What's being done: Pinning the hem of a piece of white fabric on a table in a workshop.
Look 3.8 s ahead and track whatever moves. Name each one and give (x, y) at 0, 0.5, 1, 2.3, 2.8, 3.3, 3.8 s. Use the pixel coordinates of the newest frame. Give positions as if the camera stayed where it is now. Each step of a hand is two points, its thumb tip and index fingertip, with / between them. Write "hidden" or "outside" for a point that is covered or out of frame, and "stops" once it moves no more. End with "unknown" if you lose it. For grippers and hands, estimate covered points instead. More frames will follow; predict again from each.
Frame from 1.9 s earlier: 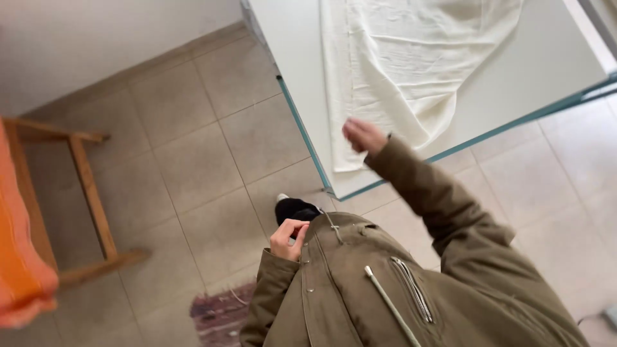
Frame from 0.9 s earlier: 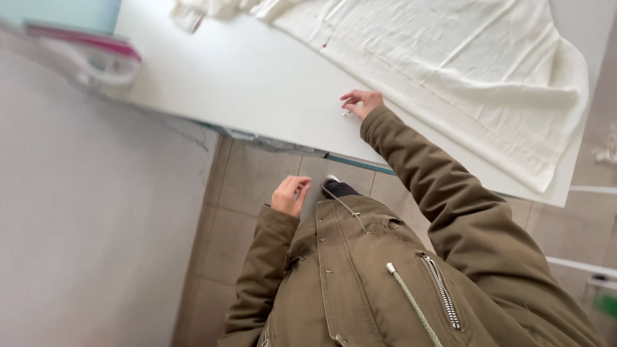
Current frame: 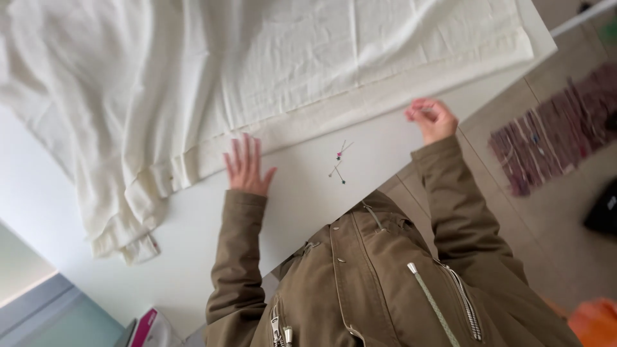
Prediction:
teal-headed pin: (413, 111) (395, 94) (318, 122) hidden (315, 123) stops
pink-headed pin: (340, 153) (340, 153) (340, 153) (340, 153) (336, 155) (382, 142) (410, 131)
left hand: (280, 170)/(259, 141) (298, 147)/(280, 113) (306, 125)/(299, 97) (324, 130)/(312, 99) (305, 141)/(291, 115) (310, 146)/(287, 118) (287, 139)/(264, 118)
right hand: (413, 111)/(415, 106) (384, 83)/(384, 78) (313, 111)/(317, 107) (340, 142)/(341, 136) (349, 144)/(348, 144) (386, 132)/(392, 124) (420, 122)/(422, 120)

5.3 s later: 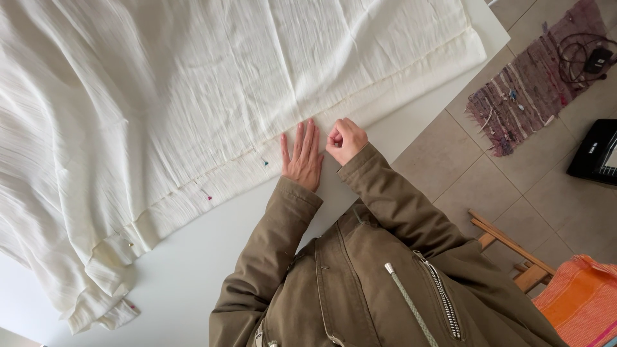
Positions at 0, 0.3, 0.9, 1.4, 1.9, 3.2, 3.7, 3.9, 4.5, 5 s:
dark green-headed pin: (296, 193) (296, 193) (296, 193) (296, 193) (294, 190) (444, 60) (515, 30) (500, 38) (498, 33) (504, 31)
left hand: (321, 154)/(313, 127) (317, 151)/(314, 127) (292, 163)/(291, 139) (281, 233)/(277, 223) (276, 236)/(272, 224) (432, 138)/(425, 97) (395, 106)/(398, 80) (417, 76)/(421, 56) (417, 63)/(416, 60) (412, 64)/(414, 54)
right hand: (329, 138)/(334, 137) (323, 134)/(329, 132) (319, 144)/(328, 139) (300, 201)/(297, 201) (307, 205)/(304, 204) (466, 44)/(466, 43) (534, 17)/(532, 16) (528, 22)/(526, 22) (520, 21)/(518, 22) (522, 21)/(519, 22)

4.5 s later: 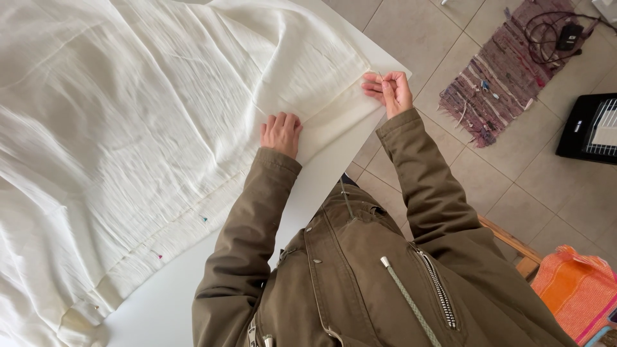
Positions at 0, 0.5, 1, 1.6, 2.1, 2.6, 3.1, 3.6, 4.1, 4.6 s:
dark green-headed pin: (383, 81) (383, 81) (332, 121) (337, 115) (320, 141) (319, 147) (320, 140) stops
left hand: (299, 127)/(296, 126) (293, 129)/(292, 122) (327, 188)/(307, 152) (294, 190)/(265, 160) (315, 167)/(298, 136) (318, 167)/(302, 136) (315, 165)/(302, 140) (276, 206)/(256, 182) (225, 280)/(213, 278) (220, 280)/(216, 278)
right hand: (385, 79)/(384, 79) (383, 81)/(382, 81) (330, 121)/(326, 121) (332, 116)/(331, 116) (317, 142)/(321, 140) (316, 144)/(321, 141) (312, 142)/(317, 140) (338, 114)/(342, 87) (289, 164)/(286, 141) (235, 279)/(214, 276)

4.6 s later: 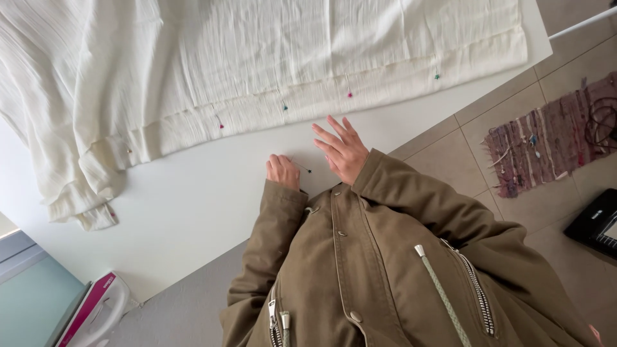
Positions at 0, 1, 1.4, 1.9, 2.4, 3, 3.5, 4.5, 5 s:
white fabric: (227, 67) (227, 67) (227, 67) (227, 67) outside outside outside (246, 50) (246, 50)
pale-headed pin: (287, 159) (600, 39) (602, 16) (611, 11) (610, 13) outside (616, 6) hidden hidden
left hand: (290, 167)/(286, 163) (525, 70)/(543, 48) (590, 1)/outside outside outside outside outside (459, 70)/(442, 32) (388, 108)/(380, 77)
right hand: (329, 158)/(316, 142) (595, 45)/(593, 40) (602, 17)/(605, 22) (605, 15)/(613, 16) (603, 17)/(615, 17) (612, 10)/outside (611, 10)/outside (528, 31)/outside (503, 38)/outside

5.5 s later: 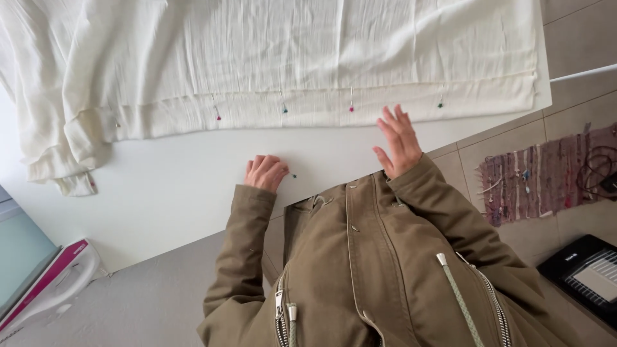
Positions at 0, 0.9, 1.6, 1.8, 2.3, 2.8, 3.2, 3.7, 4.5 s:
dark-headed pin: (293, 175) (321, 157) (365, 176) (419, 152) (535, 69) (517, 82) (492, 103) (481, 100) (481, 106)
left hand: (285, 172)/(285, 167) (314, 154)/(321, 137) (368, 148)/(394, 130) (454, 111)/(471, 94) (536, 78)/(542, 64) (550, 62)/(555, 51) (548, 62)/(569, 57) (551, 64)/(574, 55) (550, 63)/(562, 59)
right hand: (374, 143)/(384, 117) (347, 161)/(335, 153) (399, 176)/(396, 172) (462, 161)/(461, 152) (603, 59)/(599, 59) (595, 64)/(604, 65) (559, 87)/(572, 86) (551, 82)/(565, 82) (547, 88)/(563, 86)

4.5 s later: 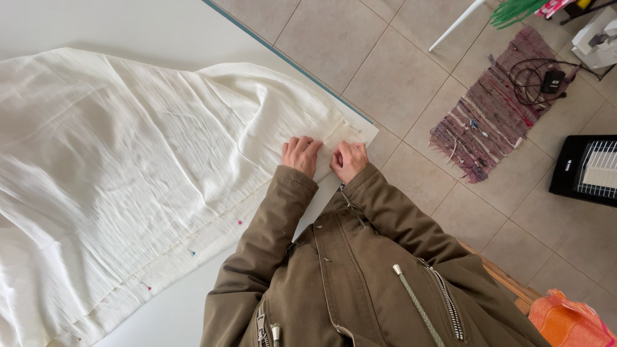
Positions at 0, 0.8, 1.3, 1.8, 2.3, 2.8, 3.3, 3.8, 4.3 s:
white fabric: (140, 178) (140, 178) (138, 227) (97, 246) (90, 255) (86, 255) (82, 255) (96, 244) (87, 236)
left hand: (316, 149)/(320, 144) (257, 221)/(229, 208) (196, 278)/(164, 279) outside/(100, 346) outside outside (97, 335)/(69, 335) (81, 343)/(54, 345) (86, 345)/(54, 346)
right hand: (334, 157)/(338, 155) (320, 161)/(326, 124) (283, 210)/(277, 176) (263, 229)/(247, 211) (188, 271)/(169, 262) (171, 298)/(143, 288) (250, 195)/(240, 176) (254, 174)/(257, 149) (305, 147)/(307, 124)

